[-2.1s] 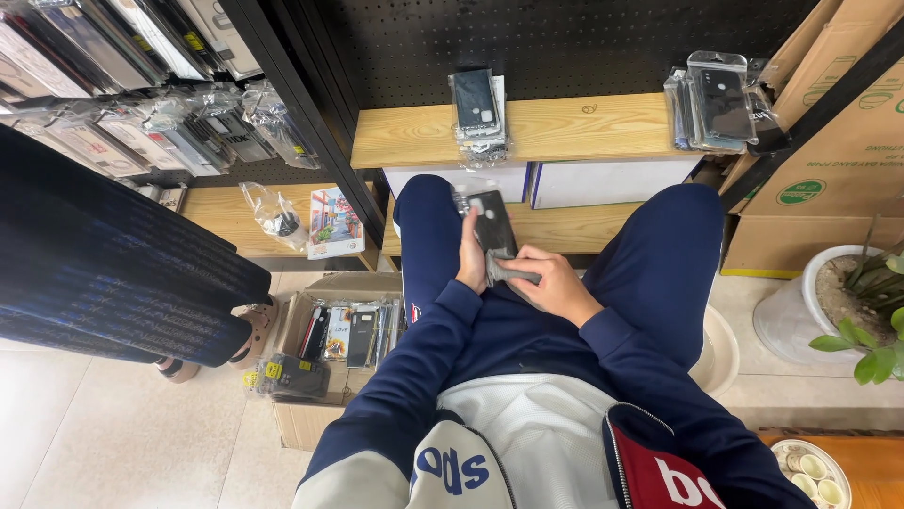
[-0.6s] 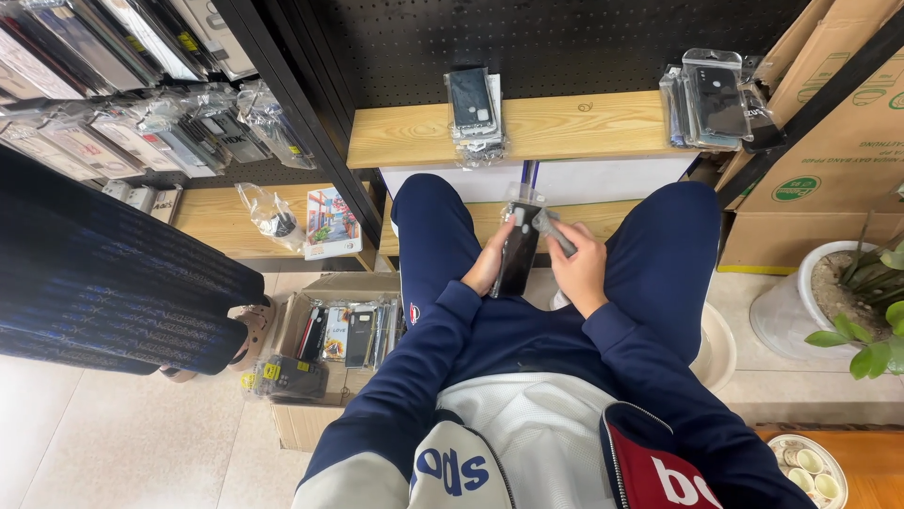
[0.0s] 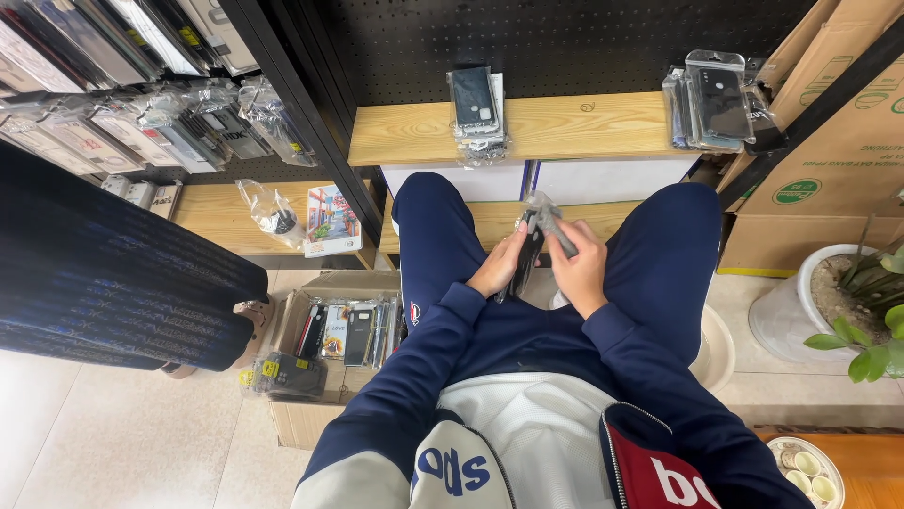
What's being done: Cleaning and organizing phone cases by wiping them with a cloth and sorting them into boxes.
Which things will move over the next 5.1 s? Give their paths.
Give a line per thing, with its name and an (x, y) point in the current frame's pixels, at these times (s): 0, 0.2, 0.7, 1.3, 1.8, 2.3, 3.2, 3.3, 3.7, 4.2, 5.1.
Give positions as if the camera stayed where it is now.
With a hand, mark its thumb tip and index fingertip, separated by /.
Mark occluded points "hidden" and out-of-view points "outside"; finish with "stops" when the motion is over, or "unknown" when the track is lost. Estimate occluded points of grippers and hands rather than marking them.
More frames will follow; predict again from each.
black phone case in clear plastic sleeve: (525, 254) (526, 255) (526, 256) (505, 239) (491, 231) (495, 235) (491, 233) (497, 235) (517, 251) (491, 232) (521, 252)
gray cleaning cloth: (549, 223) (551, 219) (550, 220) (535, 237) (529, 238) (527, 242) (525, 248) (523, 248) (524, 247) (508, 269) (563, 224)
left hand: (534, 219)/(542, 229) (528, 217)/(541, 231) (525, 219)/(534, 230) (491, 204)/(505, 210) (465, 202)/(483, 209) (474, 201)/(494, 210) (464, 201)/(480, 204) (482, 193)/(477, 200) (488, 212)/(512, 217) (459, 210)/(490, 204) (505, 214)/(529, 221)
right hand: (548, 233)/(547, 220) (552, 231)/(551, 215) (546, 231)/(545, 217) (531, 243)/(528, 231) (525, 247)/(523, 238) (526, 249)/(522, 239) (524, 255)/(522, 244) (522, 255)/(520, 243) (524, 253)/(521, 241) (509, 274)/(500, 261) (555, 227)/(552, 223)

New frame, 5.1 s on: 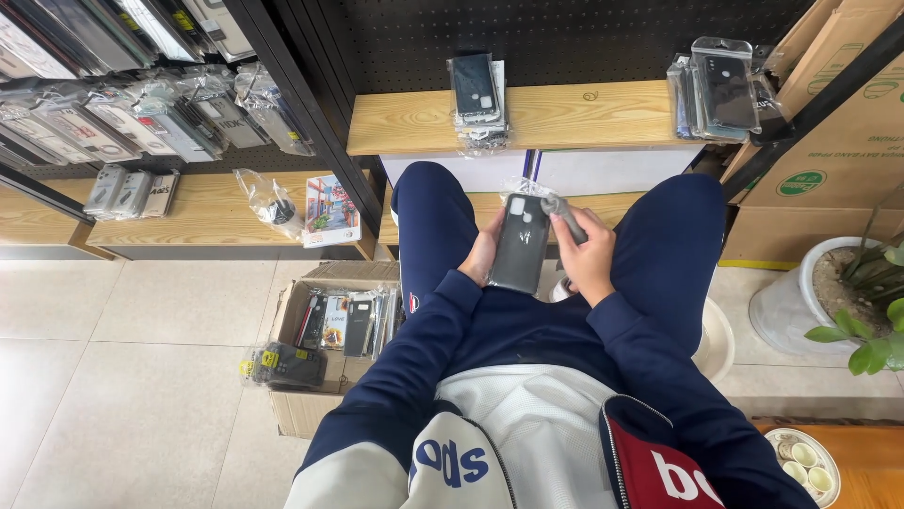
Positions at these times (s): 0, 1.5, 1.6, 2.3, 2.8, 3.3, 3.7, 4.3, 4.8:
black phone case in clear plastic sleeve: (521, 243) (533, 245) (525, 245) (518, 228) (510, 224) (504, 212) (535, 235) (535, 244) (529, 231)
gray cleaning cloth: (564, 215) (562, 218) (546, 215) (520, 244) (520, 243) (545, 226) (571, 216) (555, 219) (531, 238)
left hand: (505, 205)/(529, 211) (517, 205)/(542, 222) (514, 211)/(532, 224) (502, 205)/(527, 227) (501, 207)/(491, 206) (496, 196)/(496, 196) (542, 232)/(539, 215) (524, 207)/(550, 219) (498, 206)/(536, 211)
right hand: (556, 217)/(553, 214) (554, 221)/(552, 222) (544, 223)/(543, 221) (517, 249)/(513, 240) (517, 247)/(513, 238) (539, 230)/(539, 226) (563, 217)/(565, 217) (548, 224)/(551, 224) (529, 245)/(525, 236)

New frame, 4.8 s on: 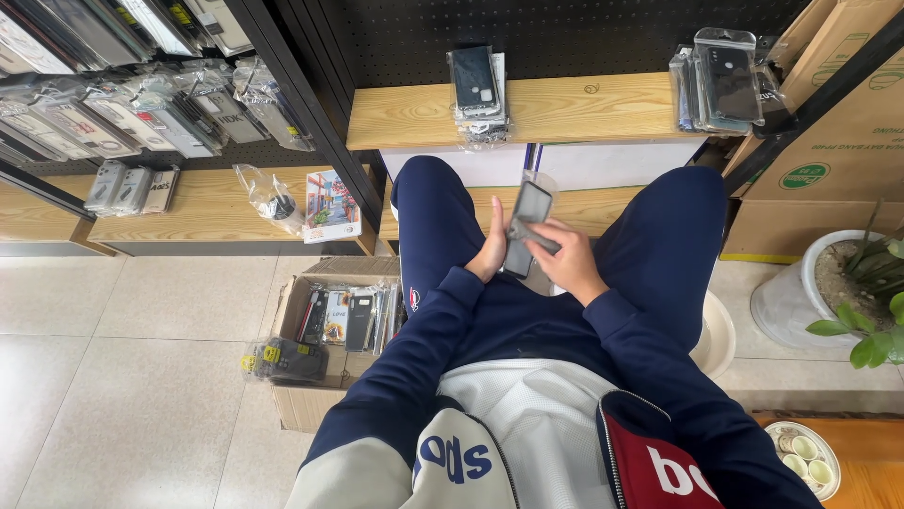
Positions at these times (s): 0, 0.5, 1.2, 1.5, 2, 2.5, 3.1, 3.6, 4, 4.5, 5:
black phone case in clear plastic sleeve: (527, 226) (521, 223) (516, 220) (530, 228) (529, 228) (522, 223) (523, 224) (535, 243) (536, 240) (529, 235) (521, 220)
gray cleaning cloth: (528, 233) (526, 237) (526, 234) (551, 214) (558, 208) (555, 212) (566, 207) (560, 209) (567, 203) (569, 205) (553, 213)
left hand: (496, 201)/(534, 206) (489, 195)/(526, 197) (486, 193)/(517, 197) (507, 197)/(534, 203) (517, 198)/(525, 201) (507, 195)/(515, 201) (506, 195)/(523, 197) (532, 213)/(534, 218) (533, 219)/(542, 203) (533, 216)/(542, 204) (518, 206)/(510, 195)
right hand: (526, 240)/(522, 231) (522, 243)/(518, 233) (526, 243)/(521, 230) (546, 221)/(546, 213) (551, 216)/(553, 213) (550, 218)/(550, 210) (556, 210)/(556, 204) (550, 213)/(552, 207) (560, 207)/(558, 201) (563, 209)/(559, 206) (550, 219)/(548, 213)

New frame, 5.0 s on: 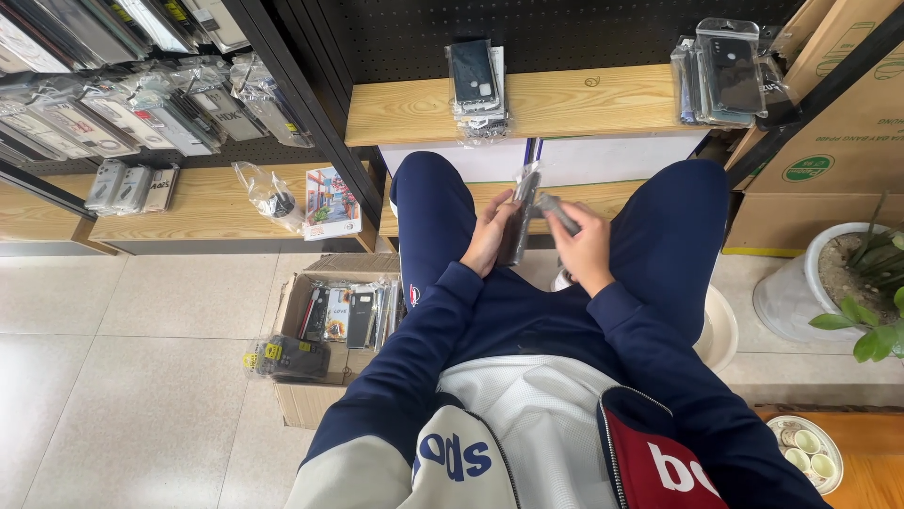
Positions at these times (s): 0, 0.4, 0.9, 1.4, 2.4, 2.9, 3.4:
black phone case in clear plastic sleeve: (521, 216) (524, 211) (541, 227) (543, 235) (527, 226) (535, 226) (519, 211)
gray cleaning cloth: (554, 209) (565, 203) (571, 202) (562, 204) (539, 220) (560, 203) (553, 207)
left hand: (518, 202)/(511, 191) (523, 204)/(522, 206) (536, 238)/(538, 217) (541, 246)/(548, 229) (515, 193)/(530, 193) (534, 205)/(536, 203) (510, 192)/(510, 190)
right hand: (550, 216)/(549, 209) (558, 206)/(562, 199) (566, 207)/(569, 198) (556, 209)/(559, 202) (533, 229)/(531, 220) (556, 211)/(557, 204) (548, 212)/(547, 205)

